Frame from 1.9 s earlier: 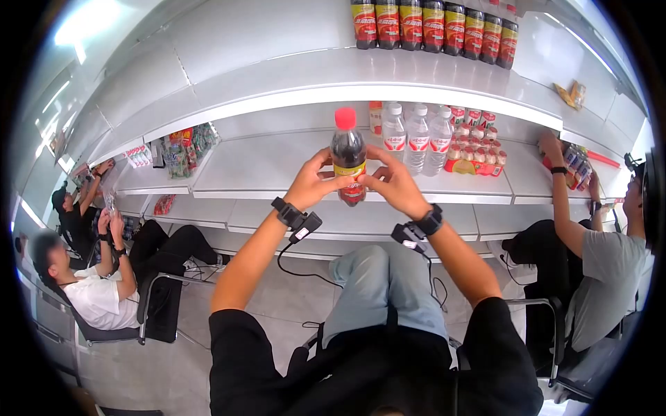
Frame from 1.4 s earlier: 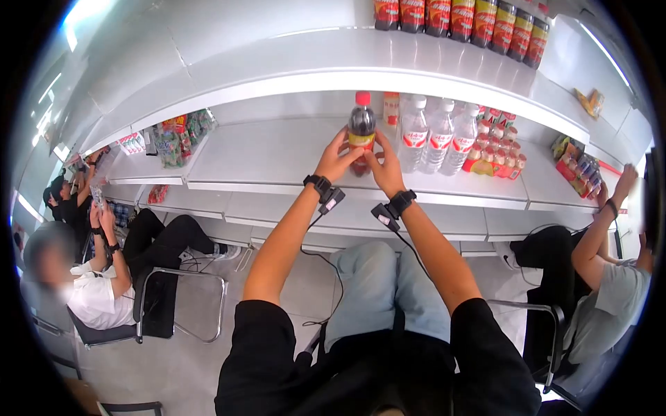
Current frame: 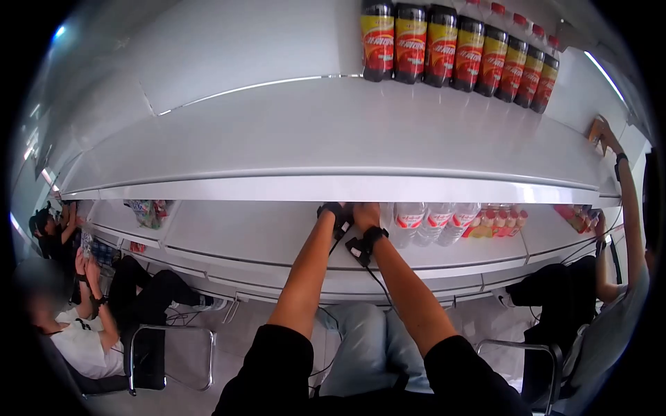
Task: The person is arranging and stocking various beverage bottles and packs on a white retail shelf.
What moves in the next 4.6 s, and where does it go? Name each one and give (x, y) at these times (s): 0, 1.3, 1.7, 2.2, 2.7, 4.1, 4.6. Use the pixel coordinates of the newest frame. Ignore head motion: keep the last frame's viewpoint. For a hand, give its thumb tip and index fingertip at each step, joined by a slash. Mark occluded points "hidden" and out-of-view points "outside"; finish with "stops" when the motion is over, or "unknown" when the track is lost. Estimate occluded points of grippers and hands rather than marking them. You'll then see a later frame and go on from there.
cola bottle with red cap: (378, 36) (378, 36) (376, 28) (374, 29) (362, 30) (336, 244) (332, 196)
left hand: (350, 189)/(345, 184) (337, 13)/(325, 12) (384, 43)/(371, 31) (384, 45)/(363, 31) (381, 41)/(355, 29) (334, 289)/(327, 253) (332, 220)/(323, 197)
right hand: (355, 198)/(360, 190) (407, 18)/(401, 20) (391, 42)/(382, 38) (388, 47)/(384, 42) (388, 50)/(385, 42) (339, 298)/(356, 254) (331, 225)/(347, 198)

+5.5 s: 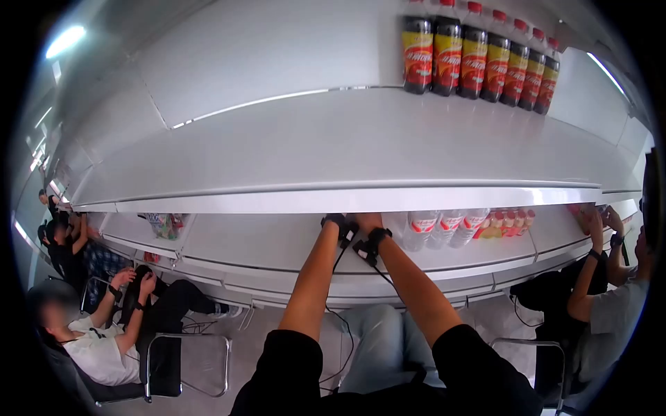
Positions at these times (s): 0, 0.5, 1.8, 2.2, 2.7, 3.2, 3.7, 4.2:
cola bottle with red cap: (417, 50) (417, 50) (406, 40) (414, 46) (400, 295) (341, 221) (329, 207) hidden
left hand: (351, 187)/(340, 184) (373, 274)/(378, 256) (423, 62)/(404, 42) (438, 83)/(408, 51) (407, 345)/(409, 292) (349, 244)/(336, 214) (330, 217)/(327, 203) (327, 194)/(314, 191)
right hand: (353, 206)/(355, 198) (391, 289)/(382, 275) (427, 57)/(430, 44) (436, 69)/(428, 47) (427, 352)/(442, 301) (352, 244)/(357, 215) (336, 216)/(347, 201) (339, 214)/(340, 208)

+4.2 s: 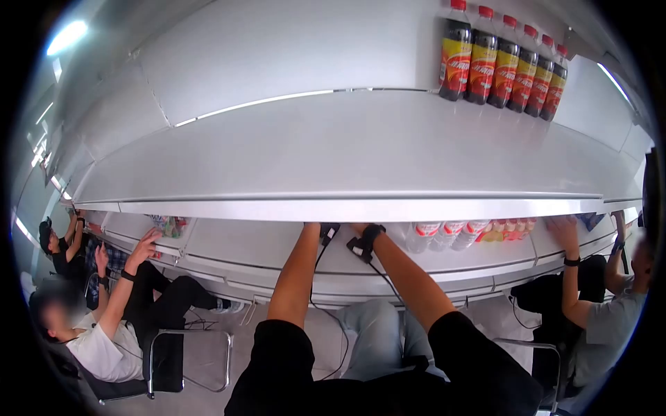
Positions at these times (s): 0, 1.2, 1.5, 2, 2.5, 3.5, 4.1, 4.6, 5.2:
cola bottle with red cap: (455, 53) (455, 53) (457, 48) (460, 49) (463, 45) (353, 319) (310, 228) (307, 211) (314, 201)
left hand: (331, 193)/(319, 190) outside (452, 52)/(425, 34) (474, 64)/(451, 42) (476, 61)/(451, 39) (367, 353)/(342, 297) (318, 247)/(300, 220) (307, 209)/(306, 202) (305, 189)/(300, 190)
right hand: (343, 214)/(344, 208) (494, 42)/(484, 45) (481, 57)/(469, 52) (479, 59)/(476, 51) (486, 55)/(482, 44) (361, 361)/(367, 298) (312, 247)/(321, 216) (324, 222)/(327, 210) (323, 218)/(322, 218)

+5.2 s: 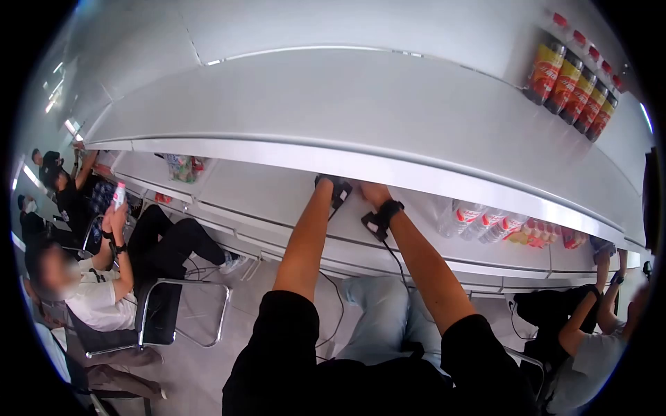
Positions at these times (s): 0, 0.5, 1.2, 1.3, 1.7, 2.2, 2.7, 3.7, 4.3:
cola bottle with red cap: (545, 63) (545, 63) (545, 63) (545, 63) (545, 63) (556, 60) (582, 82) (424, 254) (414, 187)
left hand: (340, 148)/(333, 149) (480, 327)/(493, 319) unknown
right hand: (356, 182)/(354, 182) (418, 255)/(415, 256) (572, 329)/(573, 327) (617, 316)/(616, 313) (618, 82)/(612, 70) (575, 87)/(569, 79) (594, 111)/(586, 90) (415, 284)/(443, 241) (413, 196)/(433, 177)

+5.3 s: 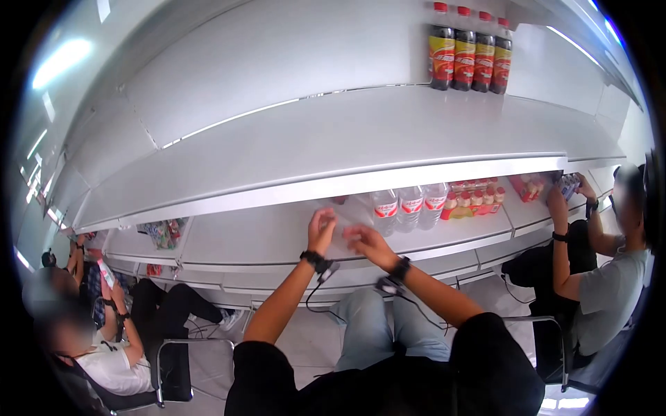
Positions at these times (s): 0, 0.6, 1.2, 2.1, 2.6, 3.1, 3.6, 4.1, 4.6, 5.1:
cola bottle with red cap: (441, 49) (441, 49) (442, 52) (487, 184) (311, 276) (301, 213) (308, 201) stops
left hand: (335, 219)/(332, 211) (475, 43)/(473, 38) (451, 62)/(436, 50) (476, 242)/(464, 179) (322, 292)/(316, 257) (312, 224)/(301, 201) (311, 203)/(304, 197) (315, 211)/(309, 207) (455, 173)/(460, 163) (453, 45)/(434, 36)
right hand: (352, 245)/(347, 232) (504, 48)/(492, 31) (451, 57)/(445, 54) (497, 226)/(509, 136) (329, 289)/(333, 246) (314, 222)/(323, 196) (319, 216)/(322, 200) (329, 228)/(326, 218) (531, 141)/(515, 114) (488, 56)/(480, 53)

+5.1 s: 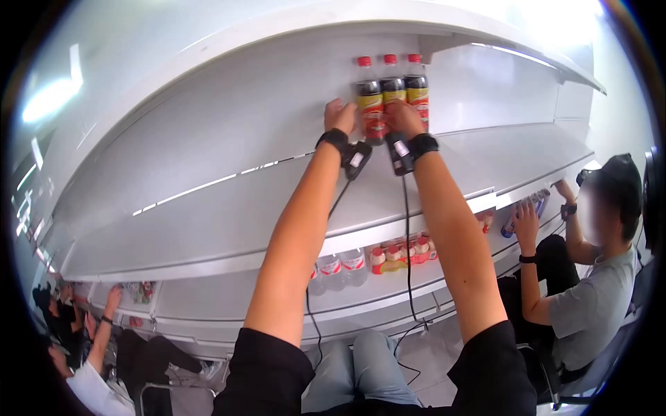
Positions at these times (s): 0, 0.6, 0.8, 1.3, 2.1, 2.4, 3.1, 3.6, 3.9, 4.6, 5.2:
cola bottle with red cap: (369, 101) (368, 100) (371, 107) (326, 284) (235, 274) (238, 268) (234, 273) (228, 281) hidden hidden hidden
cola bottle with red cap: (393, 92) (393, 92) (393, 92) (393, 92) (393, 92) (393, 92) (393, 92) (393, 92) (393, 92) (393, 97) (401, 107)
left hand: (353, 103)/(339, 97) (379, 126)/(359, 105) (383, 129)/(362, 107) (316, 330)/(293, 278) (239, 288)/(229, 270) (240, 275)/(233, 265) (239, 278)/(233, 270) (289, 295)/(298, 277) (347, 105)/(343, 96) (397, 115)/(385, 101) (405, 137)/(390, 107)
right hand: (390, 104)/(384, 102) (375, 116)/(377, 110) (380, 120)/(383, 110) (328, 332)/(328, 269) (243, 287)/(244, 265) (246, 284)/(250, 265) (252, 306)/(250, 299) (344, 229)/(333, 202) (416, 101)/(409, 98) (402, 117)/(398, 109) (396, 132)/(399, 113)

